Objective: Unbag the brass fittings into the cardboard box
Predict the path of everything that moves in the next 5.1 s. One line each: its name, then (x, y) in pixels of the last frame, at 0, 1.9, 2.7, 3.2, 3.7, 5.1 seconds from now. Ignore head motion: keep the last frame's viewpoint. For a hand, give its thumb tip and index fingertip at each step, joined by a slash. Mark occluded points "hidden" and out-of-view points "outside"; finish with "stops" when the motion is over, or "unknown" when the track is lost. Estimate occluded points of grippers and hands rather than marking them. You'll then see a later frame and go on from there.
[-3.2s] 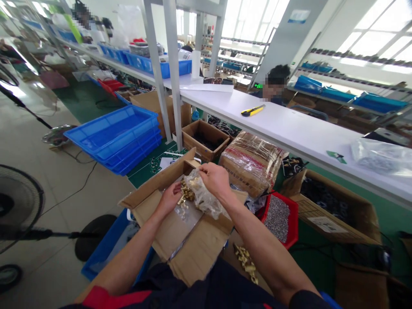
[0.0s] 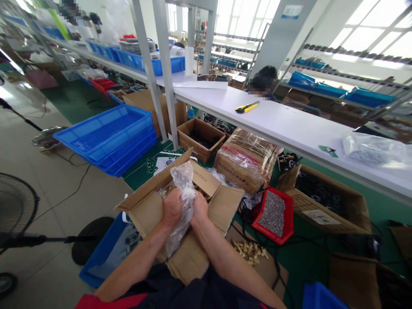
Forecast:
clear plastic bag: (182, 204) (187, 195) (189, 200) (186, 224) (192, 218) (192, 218)
left hand: (186, 196)/(181, 201) (183, 199)/(180, 198) (192, 203)/(188, 207) (180, 207)/(176, 211) (144, 241)/(135, 244) (166, 188)/(167, 181)
right hand: (192, 194)/(192, 191) (189, 198)/(194, 196) (194, 200)/(196, 197) (184, 236)/(184, 224) (178, 222)/(176, 206) (167, 190)/(169, 184)

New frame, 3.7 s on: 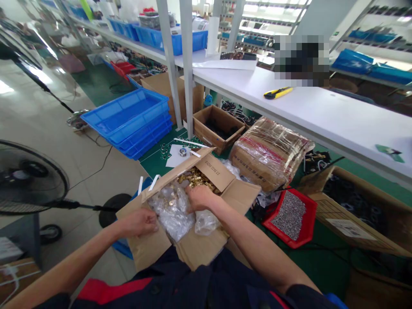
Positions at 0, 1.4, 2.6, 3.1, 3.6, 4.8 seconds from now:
crumpled clear plastic bag: hidden (180, 176) (202, 182) (192, 162) (196, 166) (204, 191)
left hand: (156, 224)/(148, 225) (179, 176)/(180, 169) (176, 177)/(178, 178) (185, 155)/(183, 156) (187, 168)/(189, 164) (178, 179)/(178, 182)
right hand: (189, 211)/(187, 195) (180, 179)/(182, 172) (211, 163)/(214, 155) (205, 167)/(200, 157) (199, 160)/(195, 159) (206, 169)/(202, 166)

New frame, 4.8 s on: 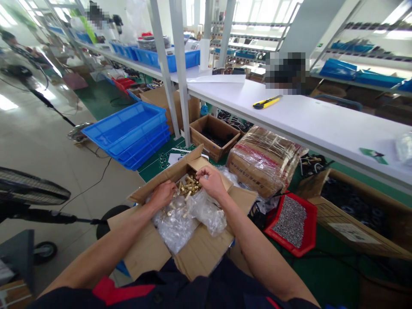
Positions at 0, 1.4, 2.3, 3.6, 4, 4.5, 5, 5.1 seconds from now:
crumpled clear plastic bag: (200, 200) (195, 176) (182, 184) (192, 176) (195, 172) (199, 199) stops
left hand: (175, 189)/(175, 192) (165, 201)/(166, 204) (174, 181)/(172, 185) (183, 209)/(182, 203) (185, 215)/(185, 213) (180, 204)/(181, 205) (181, 199)/(182, 202) (179, 192)/(179, 194)
right hand: (202, 178)/(198, 176) (195, 159)/(203, 166) (188, 190)/(192, 185) (192, 163)/(194, 165) (202, 163)/(197, 156) (199, 181)/(192, 179) (203, 182)/(196, 180) (203, 182)/(195, 180)

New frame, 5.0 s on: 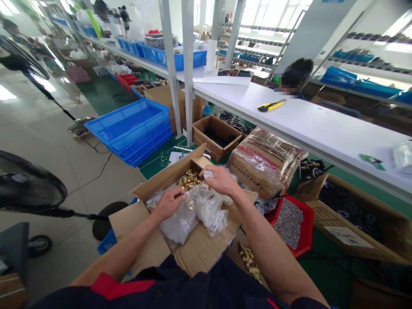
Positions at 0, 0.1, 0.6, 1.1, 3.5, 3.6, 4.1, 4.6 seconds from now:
crumpled clear plastic bag: (205, 197) (204, 196) (195, 196) (204, 177) (204, 202) (204, 203) (198, 207) (197, 197)
left hand: (185, 196)/(185, 198) (183, 189)/(183, 190) (184, 171)/(183, 167) (183, 207)/(176, 210) (177, 195)/(178, 195) (175, 189)/(175, 188) (183, 184)/(181, 175) (183, 191)/(182, 179)
right hand: (208, 180)/(200, 177) (207, 180)/(200, 177) (191, 178)/(190, 174) (210, 169)/(213, 170) (198, 176)/(205, 178) (196, 180)/(204, 182) (183, 180)/(190, 182) (191, 175)/(192, 175)

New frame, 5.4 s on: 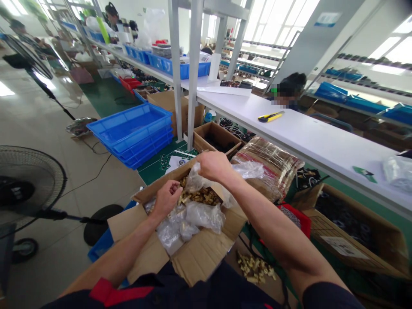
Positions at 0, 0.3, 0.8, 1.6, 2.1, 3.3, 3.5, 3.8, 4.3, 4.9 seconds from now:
clear plastic bag: (207, 216) (207, 216) (207, 216) (219, 221) (203, 215) (209, 206) (210, 203) (206, 203) (206, 196) (205, 195)
crumpled clear plastic bag: (198, 180) (200, 185) (190, 185) (238, 198) (218, 213) (203, 193) stops
left hand: (181, 189)/(179, 185) (205, 206)/(188, 167) (187, 184)/(186, 176) (221, 222)/(213, 212) (206, 206)/(206, 207) (211, 213)/(207, 202) (206, 210)/(205, 200) (192, 199)/(192, 197) (200, 203)/(199, 202) (194, 194)/(192, 192)
right hand: (203, 169)/(202, 168) (198, 163)/(201, 164) (199, 184)/(192, 176) (242, 198)/(246, 190) (219, 216)/(217, 207) (215, 195)/(215, 192) unknown

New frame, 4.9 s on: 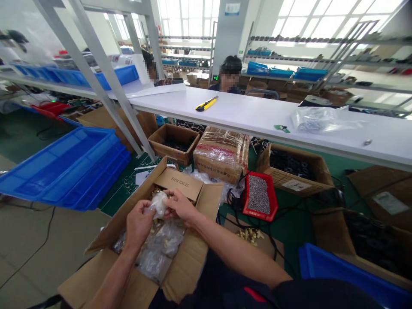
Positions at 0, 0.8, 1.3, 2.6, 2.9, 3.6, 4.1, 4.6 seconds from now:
clear plastic bag: (158, 206) (170, 193) (199, 173) (195, 179) stops
crumpled clear plastic bag: (159, 203) (170, 191) (199, 173) (195, 179) stops
small clear plastic bag: (170, 238) (170, 238) (170, 238) (165, 237) (150, 225) (143, 211) (153, 213) (178, 223)
clear plastic bag of brass fittings: (153, 262) (153, 262) (153, 262) (153, 262) (153, 262) (153, 262) (153, 262) (151, 252)
left hand: (154, 209)/(152, 207) (159, 203)/(153, 195) (159, 213)/(160, 211) (167, 254)/(170, 245) (153, 221)/(157, 217) (143, 212)/(142, 208) (142, 218)/(139, 213) unknown
right hand: (162, 202)/(163, 197) (176, 184)/(177, 181) (203, 174)/(205, 177) (167, 209)/(162, 211) (166, 207)/(161, 204) (157, 207)/(157, 202) (159, 200)/(157, 199) (171, 184)/(172, 180)

